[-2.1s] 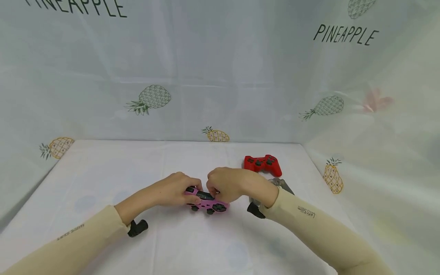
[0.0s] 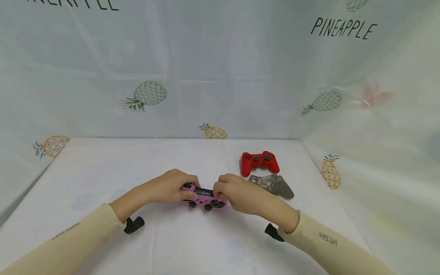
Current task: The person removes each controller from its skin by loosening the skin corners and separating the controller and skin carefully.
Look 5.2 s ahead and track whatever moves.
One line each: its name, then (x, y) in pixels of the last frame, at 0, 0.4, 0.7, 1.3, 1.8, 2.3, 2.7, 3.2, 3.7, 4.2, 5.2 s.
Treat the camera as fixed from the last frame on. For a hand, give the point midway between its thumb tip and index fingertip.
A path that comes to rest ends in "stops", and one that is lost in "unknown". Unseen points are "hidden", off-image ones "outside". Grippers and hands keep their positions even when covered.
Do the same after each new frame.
right hand: (223, 200) (220, 201) (218, 203) (220, 199) (229, 203) (230, 200) (227, 205) (230, 209) (231, 212) (210, 195) (207, 203)

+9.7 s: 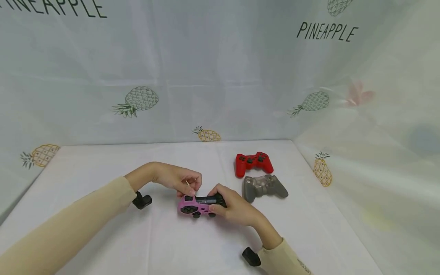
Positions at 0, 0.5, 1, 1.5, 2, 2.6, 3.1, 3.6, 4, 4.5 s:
left hand: (193, 196) (190, 196) (185, 198) (185, 197) (194, 202) (194, 207) (193, 206) (193, 207) (194, 207) (188, 205)

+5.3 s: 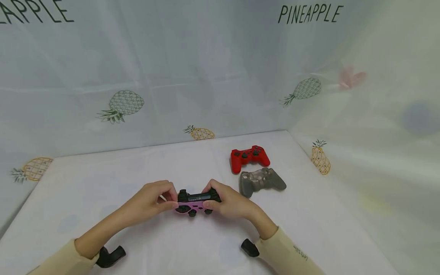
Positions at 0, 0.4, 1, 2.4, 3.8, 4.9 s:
black game controller: (197, 199) (197, 199) (197, 199) (196, 199) (196, 190) (195, 185)
pink silicone controller skin: (194, 206) (193, 207) (192, 206) (192, 207) (194, 201) (197, 194)
left hand: (175, 207) (176, 204) (175, 206) (171, 208) (176, 195) (185, 191)
right hand: (203, 203) (203, 205) (203, 204) (203, 203) (202, 188) (209, 192)

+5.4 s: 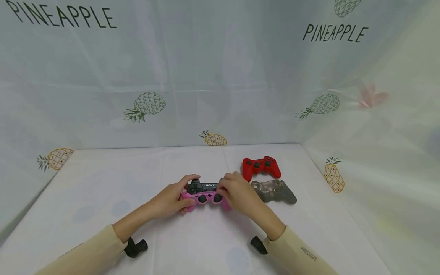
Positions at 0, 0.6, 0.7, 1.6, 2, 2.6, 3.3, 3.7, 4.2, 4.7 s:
pink silicone controller skin: (208, 197) (208, 197) (208, 197) (208, 198) (207, 199) (207, 199) (206, 198) (199, 198) (194, 199) (194, 198)
right hand: (218, 195) (220, 195) (221, 196) (222, 203) (222, 207) (222, 205) (219, 200) (209, 197) stops

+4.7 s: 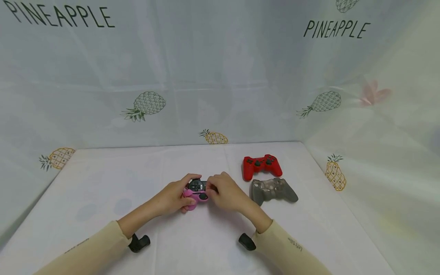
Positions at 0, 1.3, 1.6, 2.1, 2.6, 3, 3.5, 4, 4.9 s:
black game controller: (200, 186) (203, 188) (204, 188) (208, 187) (208, 186) (203, 178) (197, 177) (194, 185) (195, 192)
pink silicone controller skin: (195, 197) (195, 199) (195, 199) (208, 197) (208, 195) (204, 188) (197, 185) (194, 193) (195, 199)
left hand: (197, 192) (198, 192) (198, 192) (198, 192) (198, 190) (185, 184) (178, 187) (174, 199) (176, 204)
right hand: (208, 195) (207, 207) (206, 205) (220, 194) (229, 196) (225, 187) (217, 189) (213, 200) (213, 203)

